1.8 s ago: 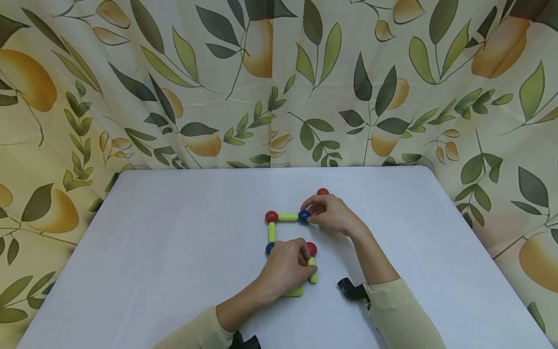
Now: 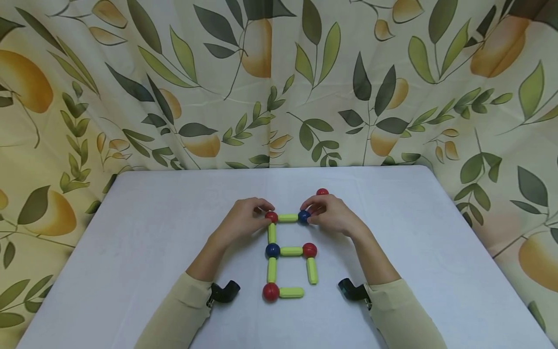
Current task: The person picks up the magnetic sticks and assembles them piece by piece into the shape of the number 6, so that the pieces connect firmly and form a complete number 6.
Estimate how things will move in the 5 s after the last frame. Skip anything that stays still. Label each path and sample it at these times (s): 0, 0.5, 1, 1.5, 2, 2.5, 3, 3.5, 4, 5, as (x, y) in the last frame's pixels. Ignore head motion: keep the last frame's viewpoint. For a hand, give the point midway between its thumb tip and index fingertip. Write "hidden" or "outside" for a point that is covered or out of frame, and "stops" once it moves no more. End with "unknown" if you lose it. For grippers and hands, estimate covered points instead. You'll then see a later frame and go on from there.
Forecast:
red magnetic ball: (323, 193) (323, 193) (323, 193) (323, 193) (323, 193) (322, 194) (323, 195) (324, 198) (327, 207) (328, 247)
right hand: (315, 215) (315, 215) (316, 215) (323, 205) (335, 191) (332, 192) (333, 193) (333, 196) (335, 205) (337, 245)

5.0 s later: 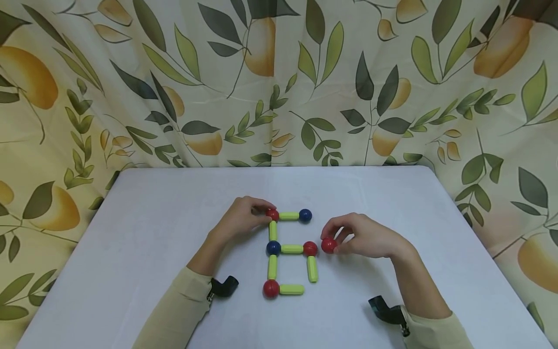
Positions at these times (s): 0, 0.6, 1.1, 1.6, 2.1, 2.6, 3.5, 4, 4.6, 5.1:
red magnetic ball: (329, 245) (323, 273) (317, 282) (314, 288) stops
right hand: (338, 244) (329, 272) (323, 283) (319, 289) (317, 291) (317, 292) (317, 290) (317, 280) (319, 245) (316, 248)

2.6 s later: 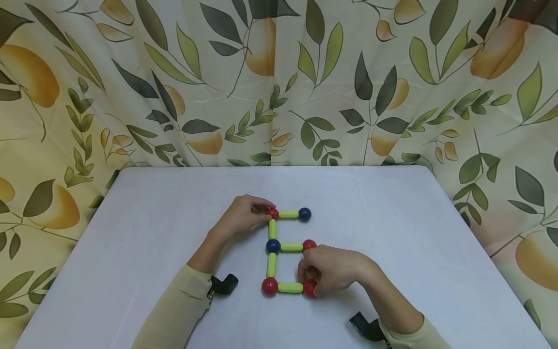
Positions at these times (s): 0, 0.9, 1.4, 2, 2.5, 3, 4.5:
right hand: (317, 289) (316, 288) (316, 278) (319, 244) stops

